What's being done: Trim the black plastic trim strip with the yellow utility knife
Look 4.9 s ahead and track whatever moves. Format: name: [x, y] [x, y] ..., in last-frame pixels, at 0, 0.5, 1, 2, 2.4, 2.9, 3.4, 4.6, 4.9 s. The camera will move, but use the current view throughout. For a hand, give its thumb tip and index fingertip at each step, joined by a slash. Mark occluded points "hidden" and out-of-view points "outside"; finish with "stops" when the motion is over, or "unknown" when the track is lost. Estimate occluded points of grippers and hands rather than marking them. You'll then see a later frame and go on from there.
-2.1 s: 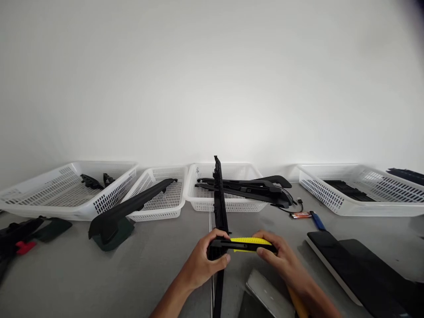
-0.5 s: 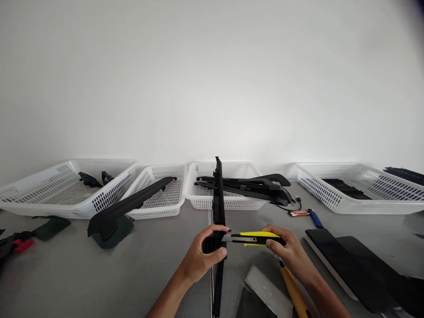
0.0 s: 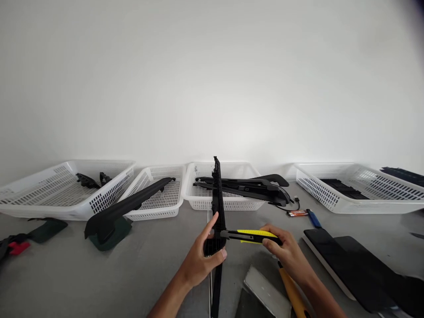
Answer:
yellow and black utility knife: [252, 236] [253, 232] [254, 225] [248, 237] [245, 237] [245, 244] [246, 243] [242, 242] [242, 242]
right hand: [261, 237]/[259, 242] [262, 235]/[258, 237] [261, 229]/[258, 234] [258, 238]/[257, 244] [255, 240]/[252, 243] [254, 244]/[252, 248] [256, 243]/[253, 248] [253, 244]/[247, 240] [253, 243]/[247, 241]

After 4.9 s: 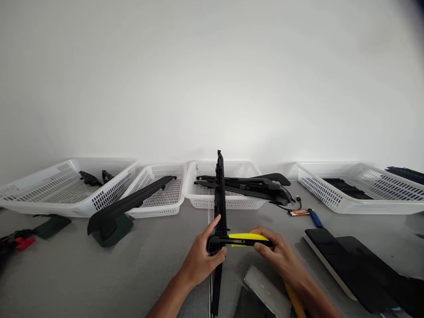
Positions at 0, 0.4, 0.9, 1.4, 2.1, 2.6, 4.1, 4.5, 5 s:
black plastic trim strip: [221, 206] [220, 206] [220, 207] [219, 206] [220, 205] [220, 205] [229, 208] [232, 211] [235, 214]
yellow and black utility knife: [242, 240] [248, 240] [250, 231] [249, 237] [247, 240] [249, 239] [253, 236] [250, 239] [255, 233]
left hand: [229, 248]/[219, 215] [229, 247]/[218, 215] [227, 246]/[217, 215] [224, 243]/[216, 215] [223, 236]/[217, 215] [213, 225]/[214, 211] [223, 237]/[224, 224] [223, 239]/[226, 230] [226, 248]/[230, 235]
right hand: [253, 242]/[247, 240] [258, 242]/[253, 243] [259, 236]/[255, 238] [258, 239]/[257, 243] [245, 242]/[249, 254] [248, 241]/[256, 255] [250, 236]/[261, 251] [251, 238]/[262, 252] [253, 233]/[262, 248]

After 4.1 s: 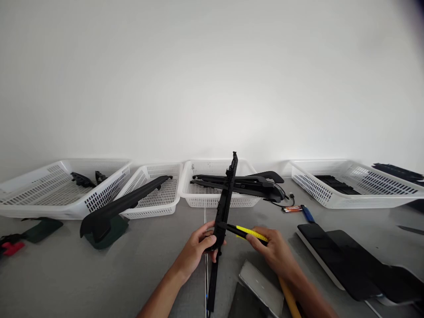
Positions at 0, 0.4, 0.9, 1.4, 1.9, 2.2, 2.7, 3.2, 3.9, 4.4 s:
black plastic trim strip: [224, 206] [227, 209] [230, 212] [227, 223] [217, 218] [216, 219] [215, 223] [215, 232] [216, 238] [214, 238]
left hand: [217, 235]/[220, 222] [218, 236]/[222, 228] [220, 246]/[225, 233] [222, 239]/[223, 224] [217, 232]/[215, 217] [216, 230]/[214, 219] [212, 223]/[217, 226] [214, 225]/[213, 236] [216, 231]/[218, 234] [215, 233]/[217, 233]

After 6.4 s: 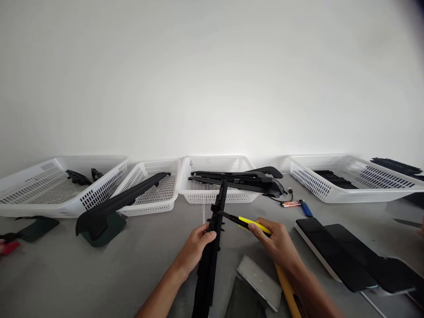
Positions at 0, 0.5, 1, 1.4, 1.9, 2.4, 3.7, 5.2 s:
black plastic trim strip: [209, 258] [205, 259] [206, 259] [207, 259] [207, 260] [207, 261] [204, 283] [205, 285]
left hand: [218, 231]/[219, 237] [217, 226]/[211, 245] [218, 227]/[211, 244] [220, 230]/[212, 246] [221, 231]/[213, 246] [221, 236]/[224, 239] [215, 230]/[217, 244] [216, 232]/[220, 239]

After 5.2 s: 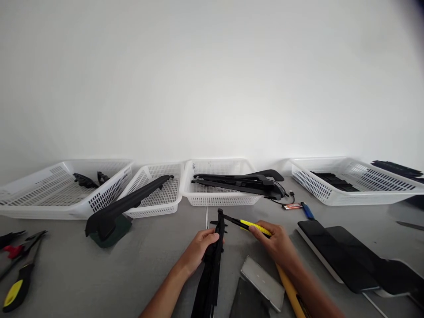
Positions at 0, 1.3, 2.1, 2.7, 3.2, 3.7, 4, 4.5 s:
black plastic trim strip: [209, 284] [209, 287] [211, 281] [212, 282] [218, 278] [220, 274] [221, 279] [221, 280]
yellow and black utility knife: [250, 227] [247, 229] [241, 232] [244, 228] [248, 220] stops
left hand: [220, 233]/[223, 240] [218, 226]/[223, 234] [215, 223]/[220, 229] [217, 226]/[221, 229] [224, 242]/[228, 230] [227, 242]/[229, 246] [230, 246]/[231, 255] [228, 242]/[226, 249]
right hand: [248, 226]/[252, 236] [246, 230]/[246, 234] [240, 237]/[235, 228] [246, 229]/[242, 227] [251, 222]/[252, 229] [254, 221]/[255, 229] [253, 222]/[253, 226] [252, 222]/[252, 227]

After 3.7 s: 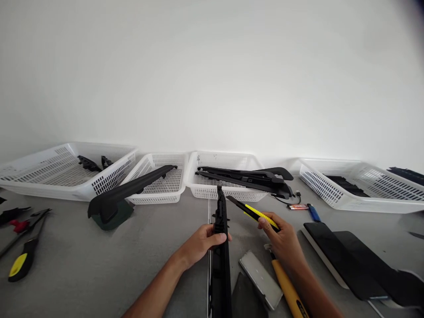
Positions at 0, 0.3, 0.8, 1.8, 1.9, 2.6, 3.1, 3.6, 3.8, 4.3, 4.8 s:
black plastic trim strip: [221, 267] [222, 271] [223, 272] [222, 273] [223, 272] [224, 272] [229, 274] [223, 265] [221, 256] [219, 232] [218, 226]
yellow and black utility knife: [254, 215] [254, 216] [254, 217] [254, 223] [255, 225] [253, 226] [255, 226] [256, 216] [253, 226] [258, 216] [253, 219]
left hand: [230, 236]/[231, 240] [234, 240]/[233, 249] [232, 236]/[228, 242] [231, 234]/[229, 241] [231, 235]/[229, 240] [235, 246]/[233, 240] [240, 266]/[235, 263] [234, 246]/[234, 238] [232, 240]/[232, 233] [230, 238]/[228, 231] [231, 234]/[226, 228]

